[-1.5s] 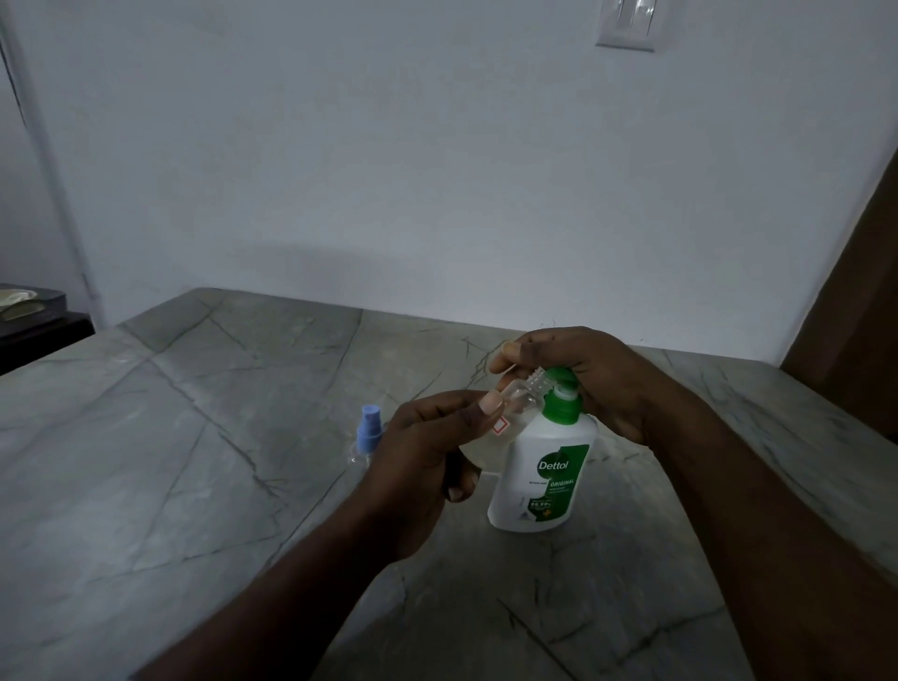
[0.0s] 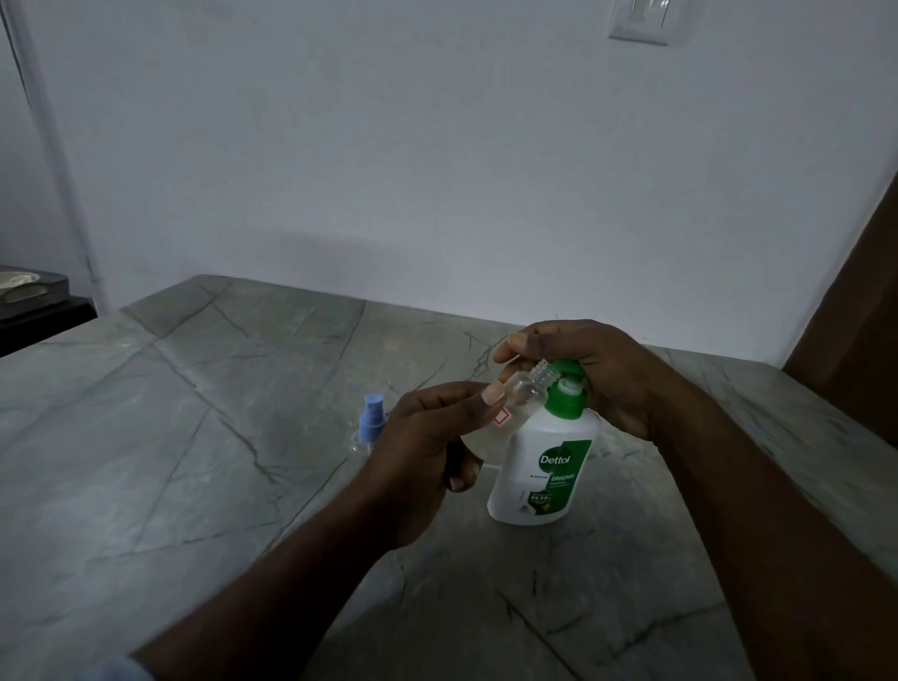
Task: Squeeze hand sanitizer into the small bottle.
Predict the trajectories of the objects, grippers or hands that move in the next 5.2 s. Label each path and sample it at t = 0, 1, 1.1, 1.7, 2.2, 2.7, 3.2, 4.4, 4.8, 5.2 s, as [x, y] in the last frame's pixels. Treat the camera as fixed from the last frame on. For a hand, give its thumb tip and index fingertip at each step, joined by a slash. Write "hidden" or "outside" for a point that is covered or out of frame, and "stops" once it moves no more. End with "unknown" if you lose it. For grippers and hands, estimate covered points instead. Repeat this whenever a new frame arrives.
right hand: [522, 343]/[500, 356] [509, 350]/[495, 368] [509, 349]/[496, 368] [547, 257]/[495, 343] [537, 275]/[479, 371] [580, 249]/[483, 342] [521, 287]/[487, 352] [525, 329]/[495, 355] [523, 323]/[496, 353] [522, 342]/[494, 368]

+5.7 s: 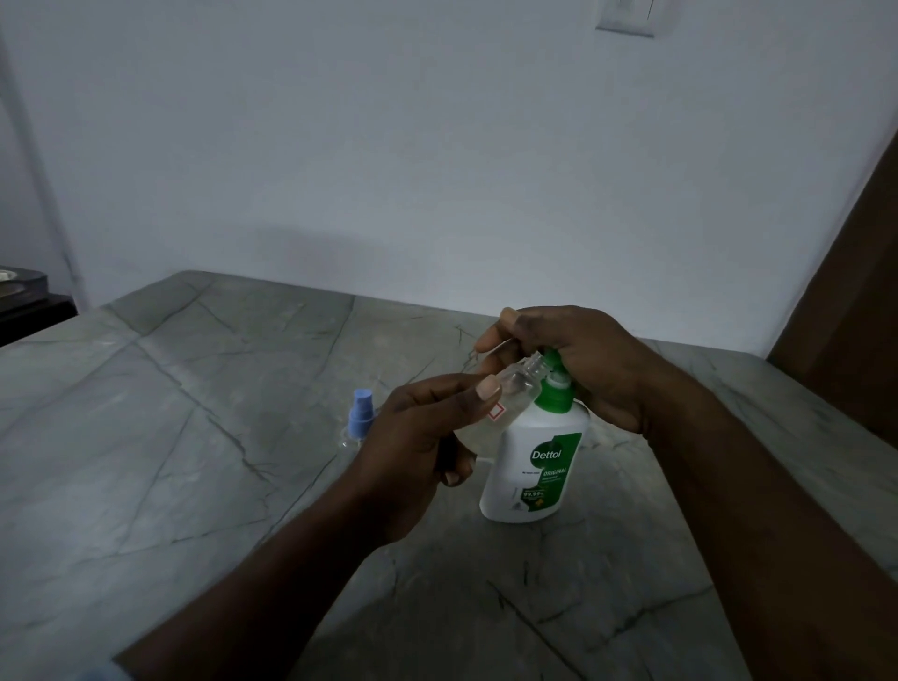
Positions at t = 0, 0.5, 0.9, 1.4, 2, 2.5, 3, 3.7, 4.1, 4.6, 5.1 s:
right hand: [510, 316]/[485, 351] [507, 334]/[486, 366] [509, 312]/[485, 355] [507, 328]/[487, 367] [507, 312]/[486, 359] [504, 324]/[485, 366] [504, 324]/[485, 364] [503, 303]/[486, 352] [507, 323]/[487, 369] [517, 327]/[483, 338] [513, 336]/[486, 362]

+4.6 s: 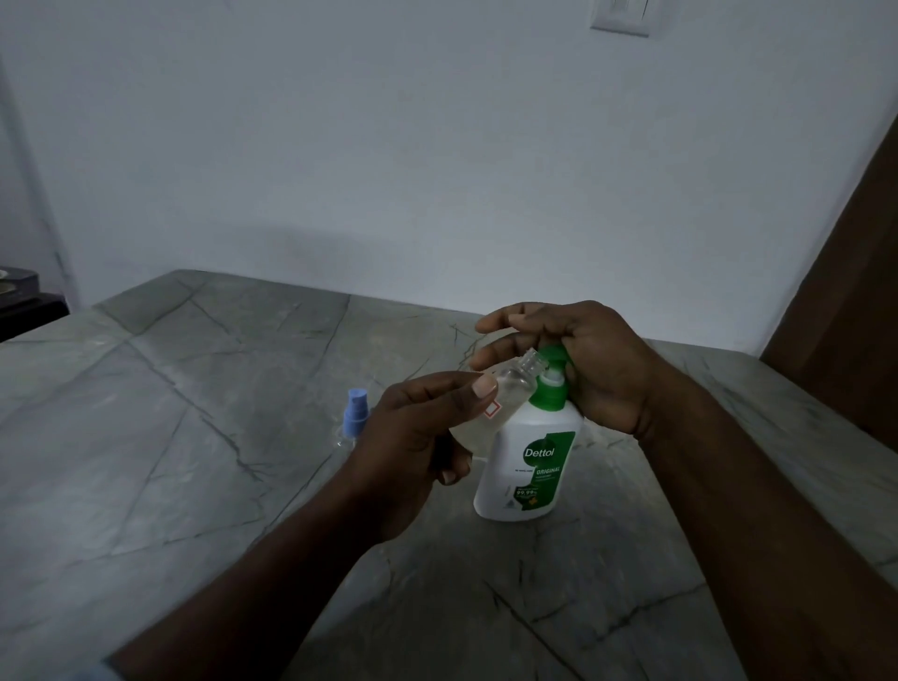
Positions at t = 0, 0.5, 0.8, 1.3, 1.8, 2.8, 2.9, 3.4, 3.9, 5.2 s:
right hand: [512, 325]/[477, 336] [508, 334]/[481, 360] [507, 332]/[482, 363] [510, 311]/[484, 350] [504, 321]/[481, 360] [504, 312]/[481, 353] [506, 314]/[480, 355] [502, 324]/[477, 363] [506, 321]/[482, 359] [510, 335]/[484, 371]

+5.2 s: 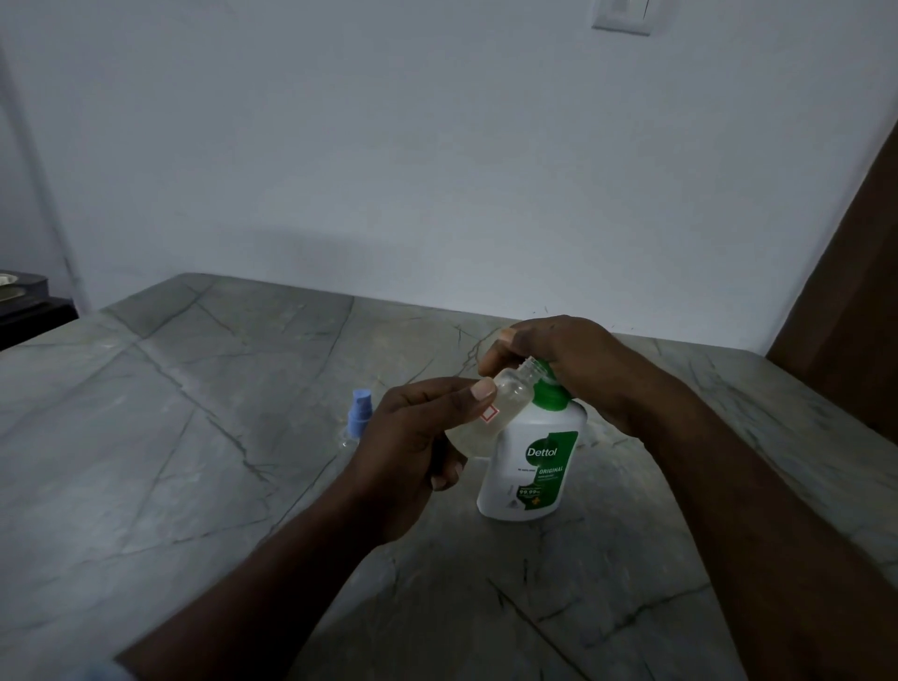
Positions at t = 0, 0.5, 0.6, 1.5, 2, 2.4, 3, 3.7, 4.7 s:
right hand: [512, 335]/[487, 371] [510, 322]/[487, 358] [510, 324]/[487, 360] [508, 331]/[483, 367] [509, 300]/[485, 358] [510, 321]/[484, 361] stops

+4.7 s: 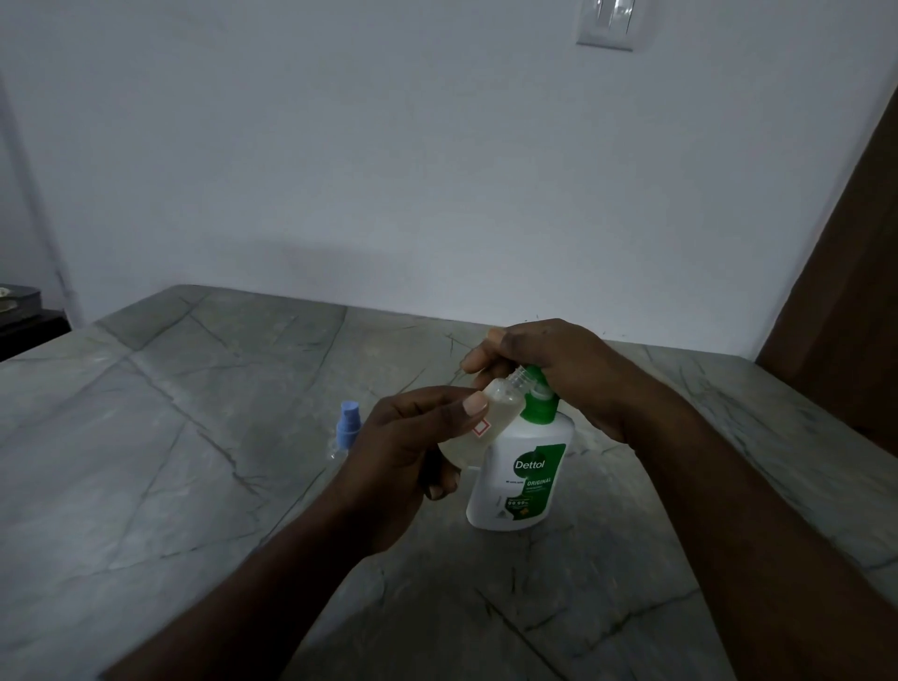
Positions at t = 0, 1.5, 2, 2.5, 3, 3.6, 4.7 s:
right hand: [493, 331]/[471, 367] [497, 335]/[468, 370] [494, 340]/[469, 376] [496, 336]/[468, 370] [492, 339]/[467, 373] [492, 341]/[468, 377] [489, 313]/[469, 366]

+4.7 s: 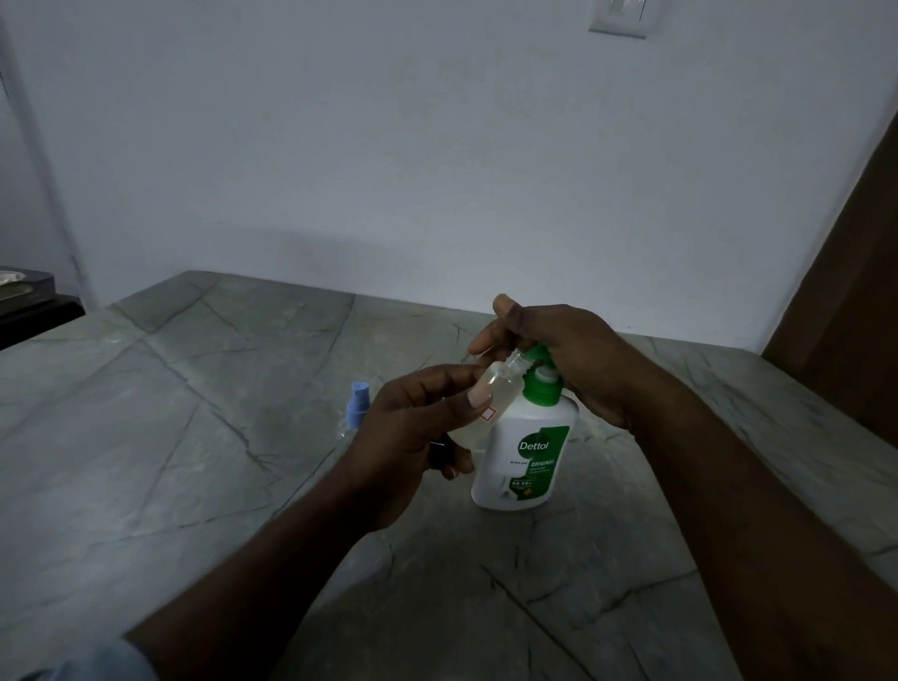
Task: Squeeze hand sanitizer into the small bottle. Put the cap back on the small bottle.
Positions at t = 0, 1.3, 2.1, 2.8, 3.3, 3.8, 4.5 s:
small clear plastic bottle: [485, 404] [482, 402] [477, 405] [466, 428] [469, 414] [499, 476] [539, 524]
white spray cap with dip tube: hidden hidden hidden [569, 342] [592, 335] [675, 407] [688, 480]
left hand: [478, 398]/[499, 385] [485, 395]/[487, 385] [482, 401]/[478, 379] [478, 425]/[460, 400] [485, 414]/[472, 389] [524, 476]/[493, 441] [557, 534]/[543, 479]
right hand: [498, 298]/[476, 350] [537, 382]/[519, 387] [539, 432]/[539, 443] [579, 354]/[576, 332] [599, 337]/[607, 326] [688, 414]/[697, 396] [701, 482]/[750, 490]

